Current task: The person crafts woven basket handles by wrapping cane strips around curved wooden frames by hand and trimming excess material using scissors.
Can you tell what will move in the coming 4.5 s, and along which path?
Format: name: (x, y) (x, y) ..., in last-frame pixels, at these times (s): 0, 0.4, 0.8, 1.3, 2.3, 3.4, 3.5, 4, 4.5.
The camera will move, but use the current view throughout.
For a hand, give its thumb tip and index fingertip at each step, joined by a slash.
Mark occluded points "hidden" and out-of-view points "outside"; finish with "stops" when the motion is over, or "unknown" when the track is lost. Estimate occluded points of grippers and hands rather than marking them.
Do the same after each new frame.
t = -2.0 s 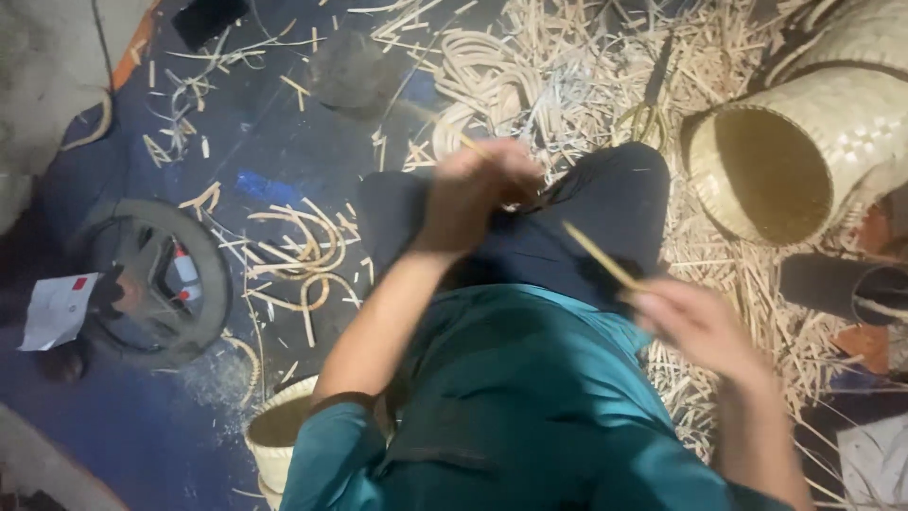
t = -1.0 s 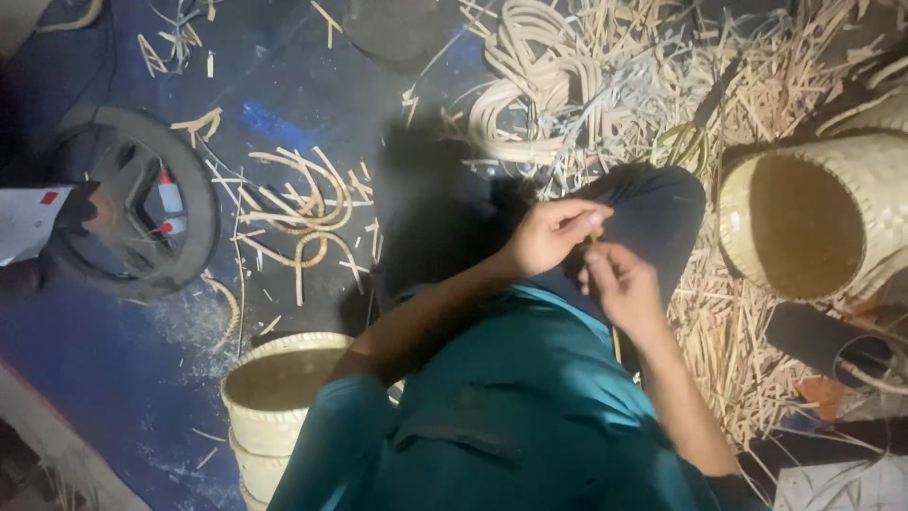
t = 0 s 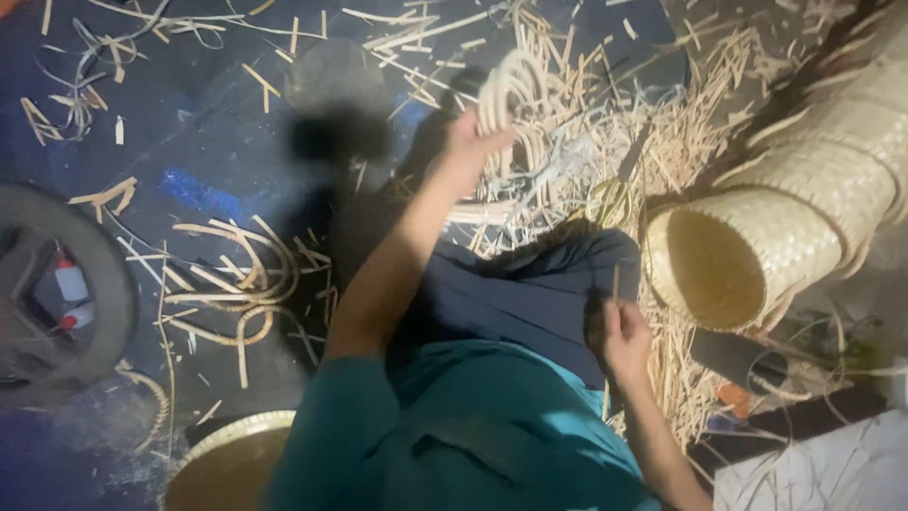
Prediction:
thin yellow cane strip: (613, 334) (593, 350) (611, 367) (594, 377) (628, 375) (620, 320) (638, 315) (642, 310) (609, 341)
bundle of curved wooden frames: (511, 97) (573, 225) (598, 258) (551, 255) (431, 113) (455, 182) stops
U-shaped wooden handle frame: hidden hidden hidden (596, 256) (593, 256) (580, 329) (587, 325) (578, 326) (586, 336)
left hand: (512, 132)/(504, 110) (570, 281)/(561, 244) (591, 315)/(595, 289) (560, 309)/(556, 273) (419, 159)/(413, 158) (586, 337)/(590, 319) (586, 331)/(589, 316) (575, 332)/(577, 320) (585, 345)/(594, 324)
right hand: (609, 302)/(599, 304) (583, 257)/(583, 247) (606, 291)/(604, 280) (586, 282)/(584, 279) (591, 312)/(596, 306) (607, 339)/(603, 323) (653, 317)/(634, 301) (651, 330)/(649, 318) (627, 353)/(614, 343)

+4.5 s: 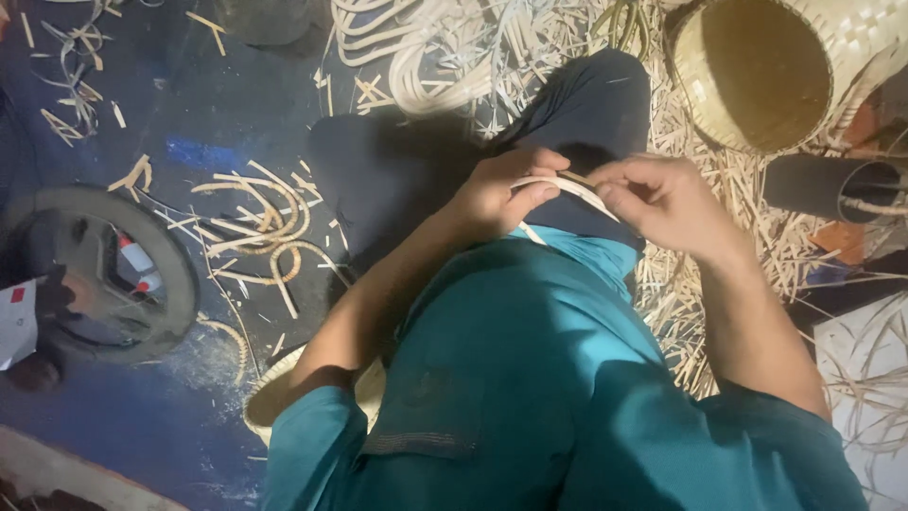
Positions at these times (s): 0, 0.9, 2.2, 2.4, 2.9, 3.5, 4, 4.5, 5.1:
thin yellow cane strip: (585, 182) (586, 189) (560, 178) (561, 214) (562, 240) (556, 230) (654, 234) (584, 107) (631, 183)
U-shaped wooden handle frame: (553, 182) (554, 189) (562, 149) (557, 153) (557, 157) (552, 151) (568, 180) (567, 195) (566, 178)
left hand: (550, 190)/(559, 164) (554, 199)/(560, 188) (551, 156)/(550, 140) (543, 161)/(543, 150) (546, 157)/(539, 162) (541, 158)/(539, 154) (559, 183)/(560, 183) (558, 197)/(570, 190) (556, 182)/(551, 177)
right hand: (607, 192)/(592, 183) (600, 198)/(577, 190) (568, 173)/(564, 164) (556, 180)/(549, 179) (552, 191)/(544, 190) (569, 192)/(567, 173) (583, 160)/(585, 157) (560, 177)/(558, 185) (686, 209)/(695, 211)

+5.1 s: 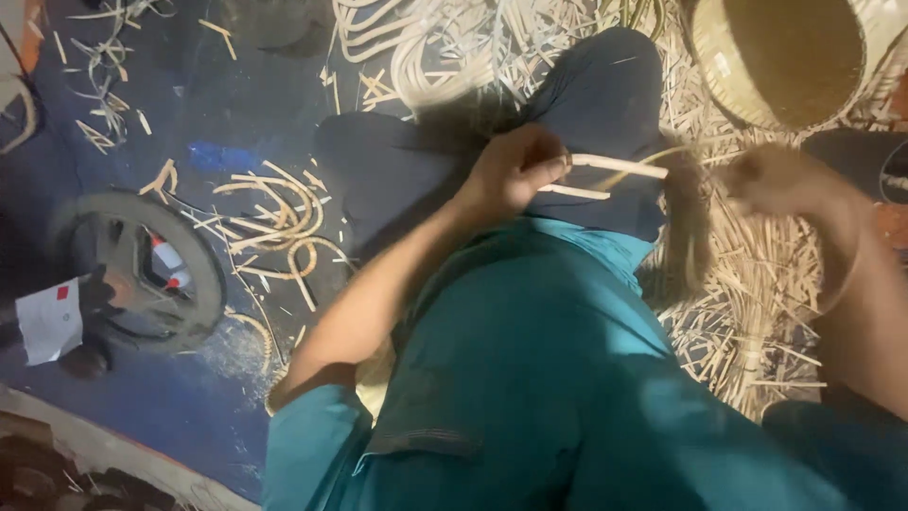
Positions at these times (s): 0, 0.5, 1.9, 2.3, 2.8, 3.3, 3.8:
thin yellow cane strip: (653, 159) (567, 160) (634, 140) (586, 227) (629, 199) (613, 211) (593, 155)
U-shaped wooden handle frame: (573, 160) (574, 151) (576, 161) (570, 144) (578, 170) (588, 175) (586, 153)
left hand: (562, 166)/(557, 161) (561, 157)/(562, 153) (563, 161)/(571, 151) (556, 150)/(561, 147) (568, 174)/(572, 169) (571, 180)/(585, 169) (565, 151)/(570, 143)
right hand: (714, 184)/(726, 186) (575, 200)/(568, 180) (651, 151)/(622, 191) (665, 173)/(675, 161) (592, 146)/(591, 141) (588, 149)/(585, 159) (638, 184)/(658, 115)

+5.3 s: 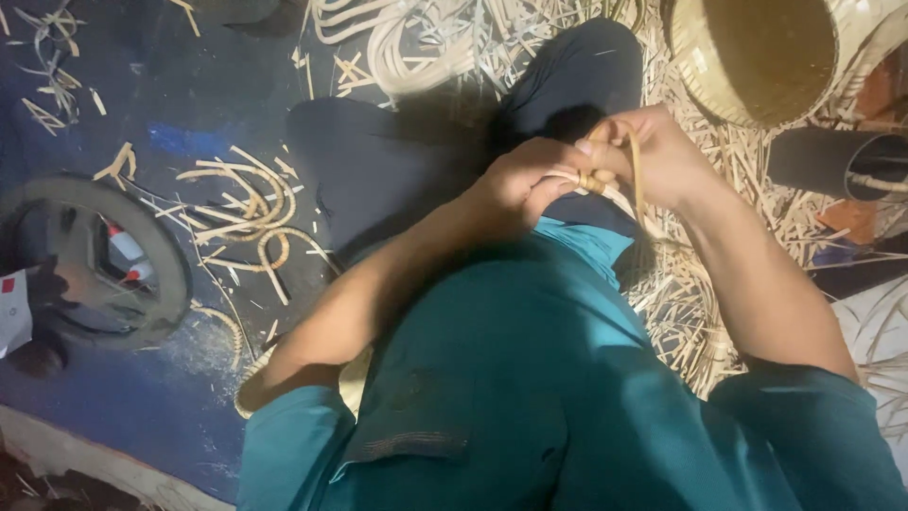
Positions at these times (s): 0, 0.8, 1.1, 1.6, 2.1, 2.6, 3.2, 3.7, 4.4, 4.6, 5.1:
thin yellow cane strip: (637, 170) (570, 174) (565, 205) (612, 152) (604, 159) (609, 163) (575, 152) (619, 158) (611, 149) (612, 148) (623, 162)
U-shaped wooden handle frame: (582, 179) (581, 148) (576, 149) (584, 167) (589, 169) (577, 135) (574, 150) (595, 164) (581, 131) (573, 129) (574, 126)
left hand: (570, 183)/(583, 168) (560, 154)/(558, 153) (560, 153)/(560, 152) (575, 176)/(574, 161) (567, 170)/(580, 161) (554, 143)/(560, 139) (556, 155)/(566, 153) (574, 164)/(582, 146) (556, 138)/(561, 134) (550, 137)/(558, 137) (546, 139)/(557, 135)
right hand: (582, 151)/(587, 162) (651, 184)/(647, 179) (567, 196)/(559, 174) (598, 131)/(595, 139) (577, 136)/(576, 148) (698, 190)/(691, 177) (584, 177)/(571, 169) (594, 134)/(592, 139) (757, 232)/(756, 223) (827, 287)/(827, 279) (804, 276)/(807, 263)

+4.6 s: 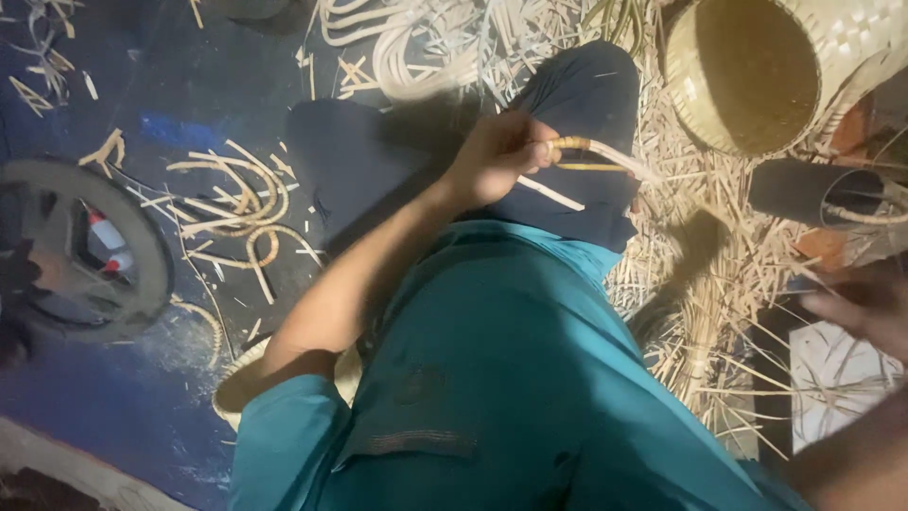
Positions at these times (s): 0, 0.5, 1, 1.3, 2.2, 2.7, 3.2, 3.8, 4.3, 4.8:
thin yellow cane strip: (599, 168) (610, 180) (565, 161) (568, 165) (652, 168) (591, 205) (615, 195) (642, 178) (583, 184) (633, 194)
U-shaped wooden handle frame: (569, 142) (570, 138) (572, 148) (570, 154) (596, 184) (582, 151) (584, 178) (591, 172) (590, 154) (597, 187)
left hand: (548, 148)/(554, 149) (545, 150)/(553, 147) (555, 158)/(561, 152) (558, 157)/(568, 153) (574, 180)/(584, 173) (562, 162)/(562, 158) (577, 186)/(572, 183) (573, 174)/(574, 161) (569, 165)/(575, 162) (581, 192)/(580, 185)
right hand: (797, 303)/(797, 296) (777, 291)/(779, 279) (581, 188)/(565, 177) (572, 183)/(571, 188) (578, 153)/(581, 165) (697, 195)/(700, 189) (591, 161)/(594, 159) (607, 175)/(597, 173) (618, 200)/(619, 188) (592, 153)/(596, 149)

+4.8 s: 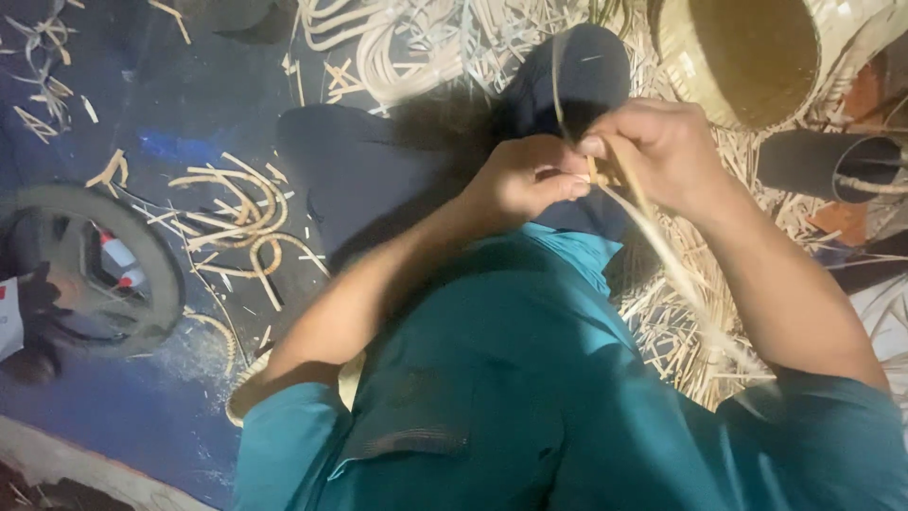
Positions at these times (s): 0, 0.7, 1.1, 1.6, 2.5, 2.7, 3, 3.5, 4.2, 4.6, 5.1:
thin yellow cane strip: (634, 185) (650, 101) (615, 159) (611, 168) (620, 173) (634, 170) (642, 180) (682, 174) (589, 217) (627, 259) (632, 209)
U-shaped wooden handle frame: (596, 179) (586, 152) (596, 144) (587, 141) (594, 173) (602, 175) (610, 180) (601, 148) (581, 136) (594, 142) (612, 187)
left hand: (580, 185)/(578, 177) (569, 159)/(573, 150) (573, 157)/(571, 153) (557, 157)/(561, 148) (580, 178)/(579, 171) (585, 178)/(588, 161) (586, 182)/(596, 176) (570, 161)/(580, 154) (556, 156)/(569, 145) (566, 162)/(581, 155) (595, 197)/(595, 183)
right hand: (590, 144)/(595, 139) (619, 140)/(619, 144) (778, 173)/(764, 156) (834, 270)/(833, 266) (597, 151)/(596, 151) (597, 143)/(597, 150) (605, 162)/(593, 176) (762, 210)/(795, 216) (627, 288)/(615, 277) (605, 204)/(576, 175) (610, 150)/(614, 153)

